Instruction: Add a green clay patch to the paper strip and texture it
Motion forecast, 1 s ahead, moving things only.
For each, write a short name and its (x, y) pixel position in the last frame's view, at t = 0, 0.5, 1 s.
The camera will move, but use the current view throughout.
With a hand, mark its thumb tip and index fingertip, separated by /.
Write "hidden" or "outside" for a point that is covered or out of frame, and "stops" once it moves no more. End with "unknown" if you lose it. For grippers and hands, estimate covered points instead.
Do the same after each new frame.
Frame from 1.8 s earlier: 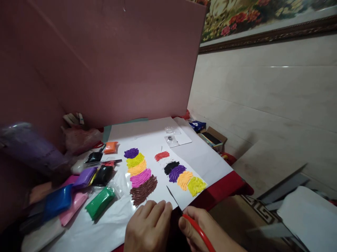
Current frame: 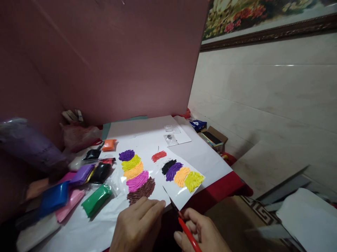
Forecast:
right hand: (171, 237)/(177, 231) (172, 229)/(178, 226) (167, 231)/(180, 229)

